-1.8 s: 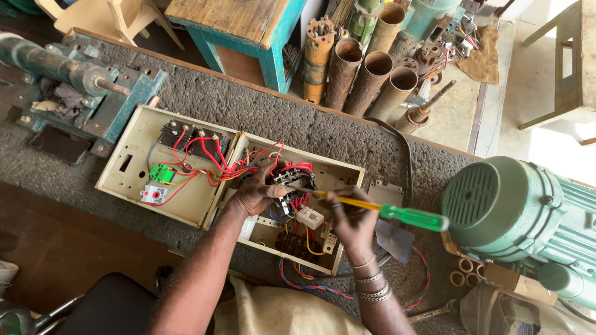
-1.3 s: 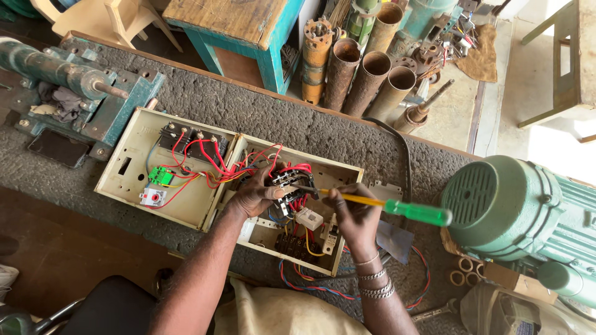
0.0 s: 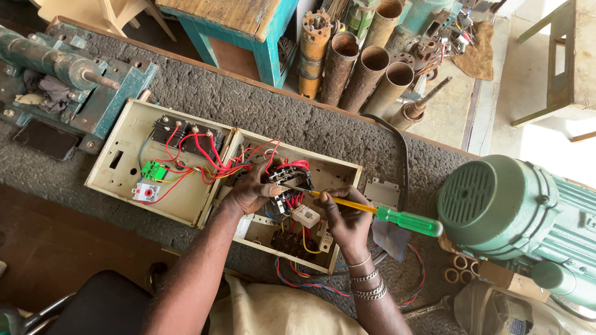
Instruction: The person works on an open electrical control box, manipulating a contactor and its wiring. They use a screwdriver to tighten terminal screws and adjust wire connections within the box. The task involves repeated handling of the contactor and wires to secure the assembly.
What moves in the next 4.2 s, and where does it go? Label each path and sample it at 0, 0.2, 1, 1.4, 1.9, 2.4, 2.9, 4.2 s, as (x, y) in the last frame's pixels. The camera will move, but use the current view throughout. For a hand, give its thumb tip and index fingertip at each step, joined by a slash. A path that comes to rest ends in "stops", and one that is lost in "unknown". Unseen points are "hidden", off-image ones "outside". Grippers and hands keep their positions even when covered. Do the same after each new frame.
green-handled screwdriver with yellow shaft: (364, 207) (367, 205) (377, 206) (369, 208) (365, 210) (365, 214) (362, 230) (299, 263)
right hand: (328, 194)/(334, 196) (323, 196)/(328, 198) (329, 198)/(333, 200) (329, 199)/(333, 199) (322, 204)/(325, 201) (324, 204)/(328, 203) (325, 205)/(327, 202) (288, 226)/(295, 206)

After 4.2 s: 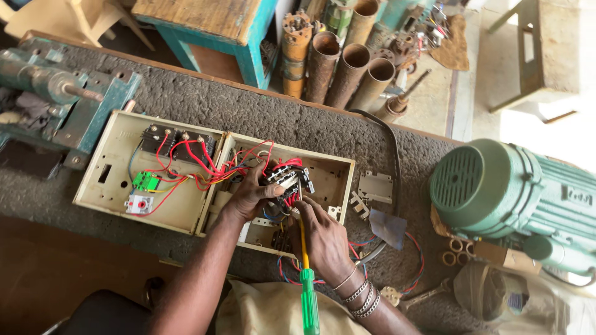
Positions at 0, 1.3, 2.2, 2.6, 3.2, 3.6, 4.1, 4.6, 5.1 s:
green-handled screwdriver with yellow shaft: (305, 259) (239, 235) (244, 254) (264, 242) (254, 254) (267, 248) (271, 248) (273, 249) (291, 259)
black and white contactor with red wires: (287, 183) (280, 169) (286, 175) (287, 173) (287, 176) (292, 171) (292, 174) (287, 176) (285, 172)
left hand: (278, 189)/(282, 168) (269, 183)/(275, 162) (274, 182)/(283, 159) (274, 182)/(282, 161) (276, 182)/(284, 161) (280, 181)/(288, 163) (279, 182)/(288, 160) (276, 185)/(286, 164) (273, 178)/(280, 160)
right hand: (291, 223)/(296, 203) (251, 207)/(264, 182) (266, 210)/(279, 187) (266, 214)/(279, 191) (272, 212)/(278, 191) (274, 220)/(286, 194) (276, 220)/(287, 195) (277, 219)/(280, 203) (280, 223)/(281, 207)

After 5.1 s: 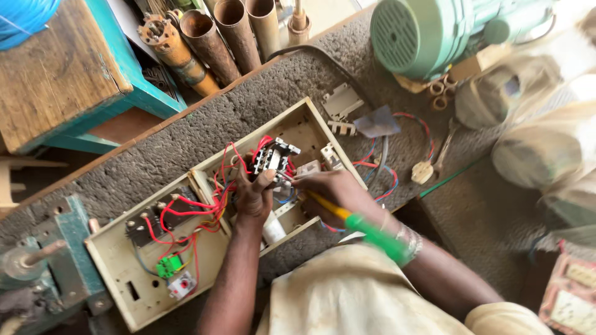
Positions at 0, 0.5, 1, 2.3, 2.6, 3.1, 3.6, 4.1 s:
green-handled screwdriver with yellow shaft: (343, 214) (392, 85) (394, 91) stops
blue-grey piece of sandpaper: (377, 123) (377, 123) (374, 142) hidden hidden hidden hidden hidden
left hand: (269, 174)/(259, 156) (272, 172)/(259, 159) (282, 170)/(262, 158) (280, 169)/(266, 155) (281, 167)/(267, 156) (283, 168)/(270, 158) (282, 164)/(273, 156) (277, 169)/(268, 158)
right hand: (310, 198)/(298, 187) (386, 97)/(399, 84) (388, 132)/(373, 119) (296, 174)/(289, 162) (292, 170)/(292, 161) (290, 161)/(289, 150) (289, 166)/(284, 153) (300, 150)/(294, 138)

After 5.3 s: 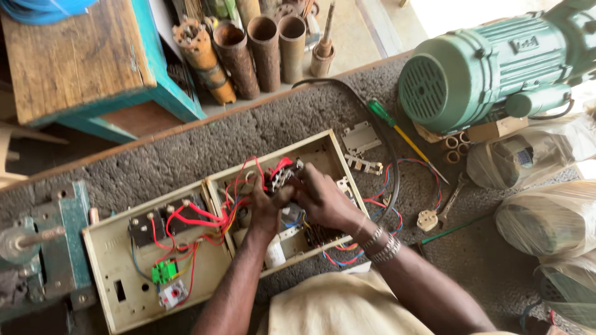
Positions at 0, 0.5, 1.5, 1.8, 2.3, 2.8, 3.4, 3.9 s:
right hand: (299, 195)/(303, 184) (300, 193)/(298, 182) (298, 201)/(298, 188) (294, 216)/(301, 183) (292, 215)/(303, 181) (306, 202)/(304, 185) (308, 196)/(297, 175) (296, 209)/(299, 175)

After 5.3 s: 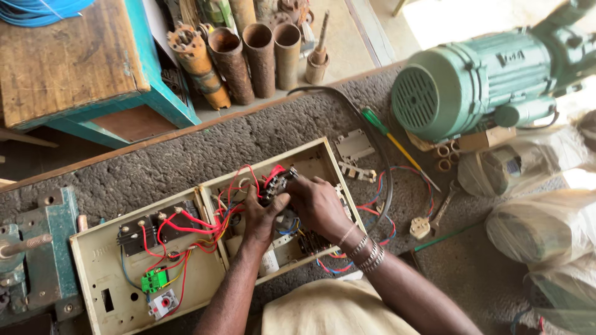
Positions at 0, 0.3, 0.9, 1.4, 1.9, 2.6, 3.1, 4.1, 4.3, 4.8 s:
black and white contactor with red wires: (277, 184) (277, 189) (274, 198) (279, 204) (281, 204) (282, 205) (283, 210) (277, 206) (282, 201) (283, 203)
blue-grey piece of sandpaper: hidden (290, 188) (284, 192) (298, 210) (291, 194) (299, 203) (299, 211) (295, 205) (300, 190) (300, 208)
left hand: (285, 200)/(274, 182) (286, 202)/(273, 180) (284, 213)/(274, 181) (291, 211)/(278, 182) (290, 204)/(274, 181) (309, 211)/(262, 195) (310, 219)/(280, 189) stops
right hand: (289, 197)/(289, 194) (294, 191)/(289, 184) (292, 199)/(286, 182) (288, 207)/(280, 195) (293, 204)/(286, 189) (297, 193)/(289, 185) (291, 210)/(280, 194) (295, 205)/(296, 194) (301, 190)/(301, 182) (320, 209)/(292, 202)

